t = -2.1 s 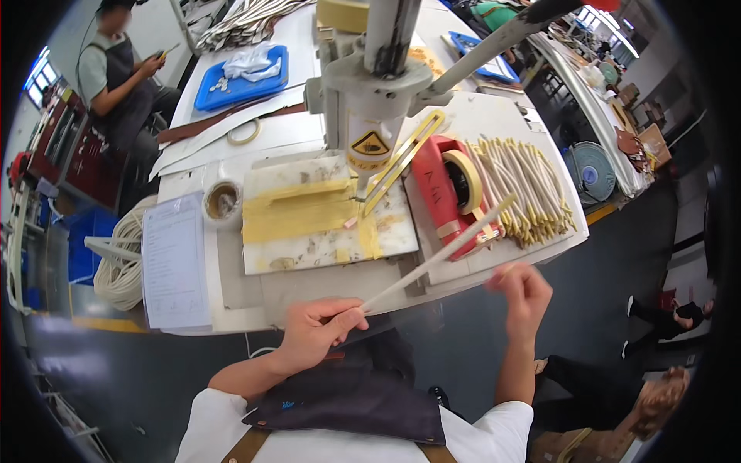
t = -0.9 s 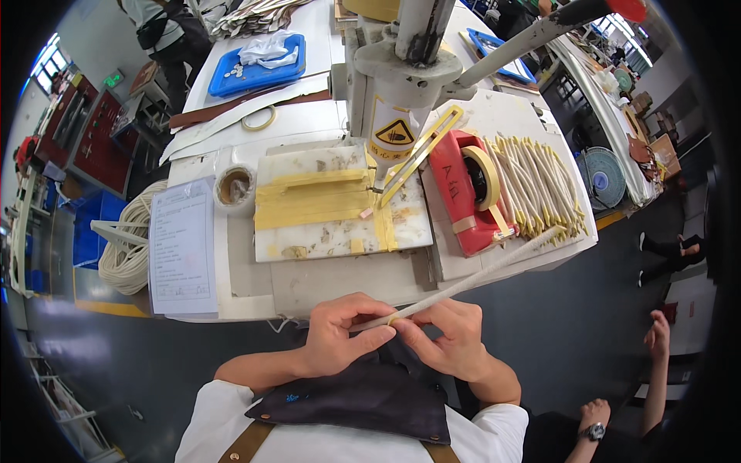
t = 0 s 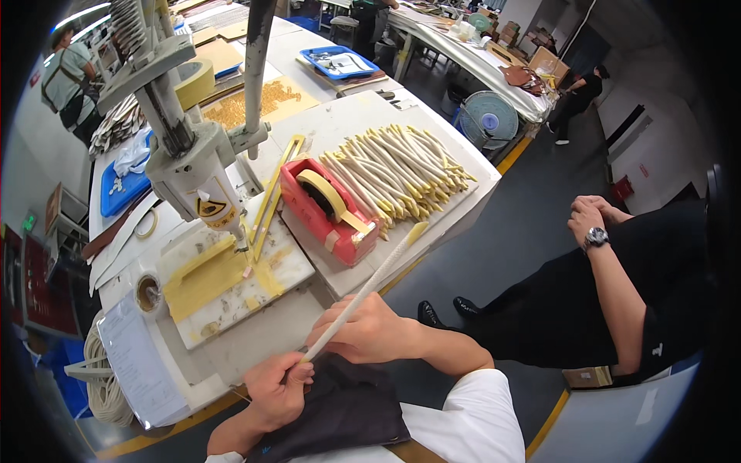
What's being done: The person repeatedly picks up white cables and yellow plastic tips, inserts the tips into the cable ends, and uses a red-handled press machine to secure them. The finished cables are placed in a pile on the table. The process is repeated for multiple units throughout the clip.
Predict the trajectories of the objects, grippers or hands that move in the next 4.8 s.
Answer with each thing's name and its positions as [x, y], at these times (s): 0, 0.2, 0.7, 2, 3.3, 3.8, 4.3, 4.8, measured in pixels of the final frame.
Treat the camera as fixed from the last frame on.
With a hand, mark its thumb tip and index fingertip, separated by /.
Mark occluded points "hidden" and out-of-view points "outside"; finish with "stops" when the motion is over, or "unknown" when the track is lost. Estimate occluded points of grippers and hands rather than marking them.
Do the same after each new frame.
long white cord: [359, 299] [379, 307] [411, 330] [382, 320] [342, 326] [327, 312] [280, 308] [258, 263]
strip of yellow tape: [307, 358] [330, 364] [344, 364] [319, 349] [318, 361] [304, 366] [258, 340] [250, 285]
left hand: [307, 363]/[307, 359] [325, 369]/[332, 370] [344, 379]/[351, 380] [326, 354]/[313, 347] [315, 368]/[323, 380] [293, 363]/[304, 384] [236, 382]/[244, 376] [230, 336]/[227, 328]
right hand: [322, 344]/[315, 341] [337, 346]/[324, 346] [328, 358]/[308, 321] [333, 342]/[321, 337] [322, 368]/[313, 361] [309, 365]/[296, 366] [295, 285]/[281, 289] [274, 238]/[279, 209]

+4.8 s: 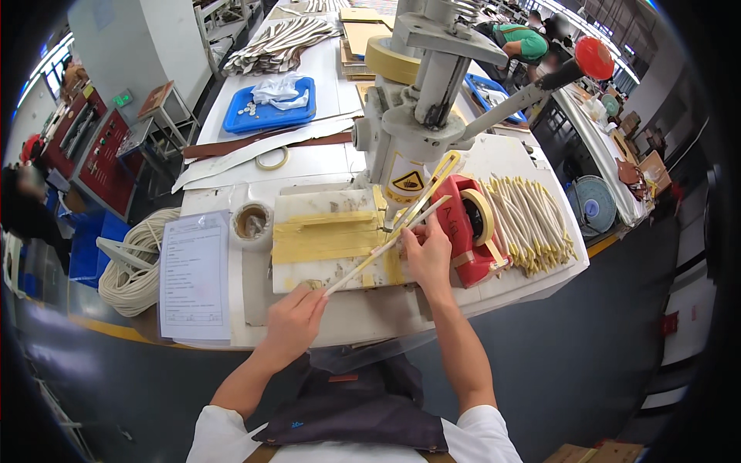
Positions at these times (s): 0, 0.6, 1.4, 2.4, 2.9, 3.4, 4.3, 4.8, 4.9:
long white cord: [384, 247] [370, 252] [371, 254] [377, 247] [380, 245] [386, 240] [368, 243] [326, 236] [334, 235]
press lever with red knob: [530, 93] [530, 93] [530, 93] [530, 93] [530, 93] [530, 93] [546, 208] [531, 95] [531, 95]
strip of yellow tape: [366, 263] [379, 244] [380, 243] [383, 241] [385, 240] [384, 241] hidden hidden hidden
left hand: [324, 300]/[324, 291] [332, 286]/[333, 277] [337, 284]/[347, 265] [341, 283]/[360, 258] [344, 281]/[361, 260] [344, 278]/[361, 261] [341, 268]/[352, 251] [326, 254]/[324, 245] [333, 254]/[331, 244]
right hand: [406, 231]/[419, 209] [402, 221]/[412, 210] [405, 217]/[412, 224] [402, 222]/[407, 215] [399, 224]/[406, 216] [569, 139]/[549, 106] [583, 276]/[543, 275] [456, 190]/[474, 147] [412, 245]/[404, 225]

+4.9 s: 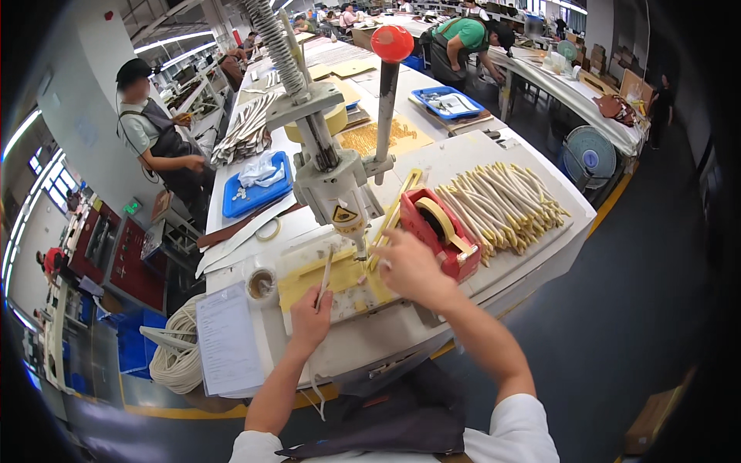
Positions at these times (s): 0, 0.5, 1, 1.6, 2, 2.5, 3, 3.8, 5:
long white cord: [325, 278] [317, 278] [310, 295] [352, 331] [346, 334] [300, 320] [309, 325] [308, 333] [358, 343]
short white cord piece with yellow tips: [389, 220] [367, 244] [389, 263] [368, 341] [361, 347] [311, 324] [323, 330] [322, 337] [360, 346]
left hand: [328, 294]/[326, 286] [317, 292]/[321, 290] [306, 311]/[317, 312] [354, 346]/[362, 342] [349, 347]/[358, 348] [305, 339]/[315, 342] [314, 332]/[321, 335] [319, 350]/[324, 351] [353, 350]/[366, 356]
right hand: [386, 265]/[373, 251] [373, 263]/[369, 257] [386, 292]/[386, 282] [368, 326]/[365, 315] [354, 332]/[346, 328] [408, 416]/[395, 412] outside [452, 459]/[434, 450] [361, 334]/[349, 331]

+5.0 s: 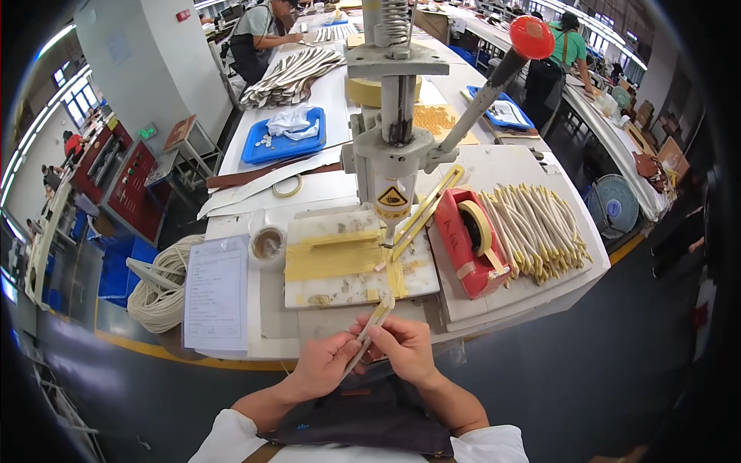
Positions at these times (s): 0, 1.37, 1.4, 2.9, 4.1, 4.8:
long white cord: [364, 336] [413, 294] [412, 294] [378, 291] [380, 303] [413, 291]
short white cord piece with yellow tips: [367, 341] [425, 292] [425, 292] [526, 220] hidden hidden
left hand: [357, 342]/[366, 349] [363, 337]/[374, 333] [363, 337]/[374, 333] [331, 331]/[341, 340] [321, 340]/[332, 347] [353, 333]/[362, 339]
right hand: [371, 329]/[359, 320] [455, 257]/[438, 253] [456, 256]/[438, 252] [518, 210]/[520, 194] [498, 251]/[496, 262] [504, 287]/[504, 294]

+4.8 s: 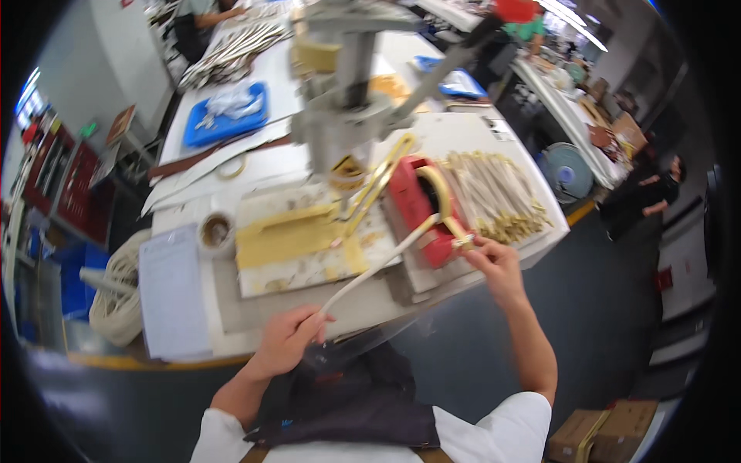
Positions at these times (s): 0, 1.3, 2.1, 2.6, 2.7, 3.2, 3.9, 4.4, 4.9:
long white cord: [377, 266] [415, 288] [427, 306] [424, 326] [414, 329] [423, 325] [437, 338] [405, 335] [425, 322]
strip of yellow tape: [464, 242] [365, 325] [370, 338] [386, 360] [384, 361] [379, 356] [372, 355] [382, 367] [371, 353]
left hand: [320, 317]/[331, 322] [357, 336]/[368, 320] [371, 342]/[362, 336] [378, 364]/[381, 385] [382, 367]/[388, 388] [357, 357]/[361, 338] [371, 368]/[368, 359] [373, 367]/[378, 388] [370, 362]/[371, 354]
right hand: [469, 255]/[469, 262] [368, 330]/[381, 332] [381, 336]/[385, 326] [381, 344]/[381, 344] [376, 347]/[372, 335] [391, 352]/[374, 340] [389, 350]/[370, 342] [382, 358]/[373, 344] [373, 361]/[369, 346]

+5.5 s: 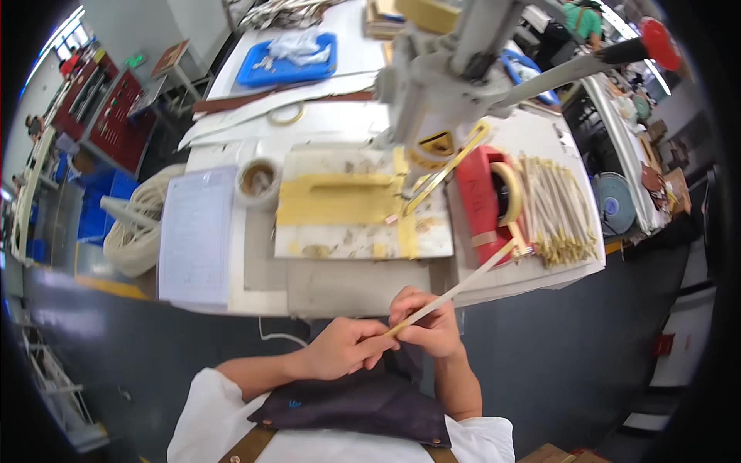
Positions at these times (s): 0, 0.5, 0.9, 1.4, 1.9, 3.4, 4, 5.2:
long white cord: [452, 293] [431, 257] [389, 262] [409, 226] [406, 221] [382, 219] [385, 217] [391, 213]
strip of yellow tape: [397, 329] [375, 292] [344, 318] [383, 248] [401, 225] [396, 211] stops
left hand: [391, 339]/[395, 351] [354, 306]/[361, 307] [320, 324]/[324, 318] [329, 290]/[332, 283] [345, 268]/[344, 259] [347, 246]/[358, 233] [351, 246]/[361, 228] [352, 251]/[375, 220]
right hand: [397, 340]/[393, 319] [396, 280]/[389, 262] [387, 310]/[368, 291] [421, 210]/[428, 184] [421, 203]/[452, 170] [422, 193]/[430, 181] stops

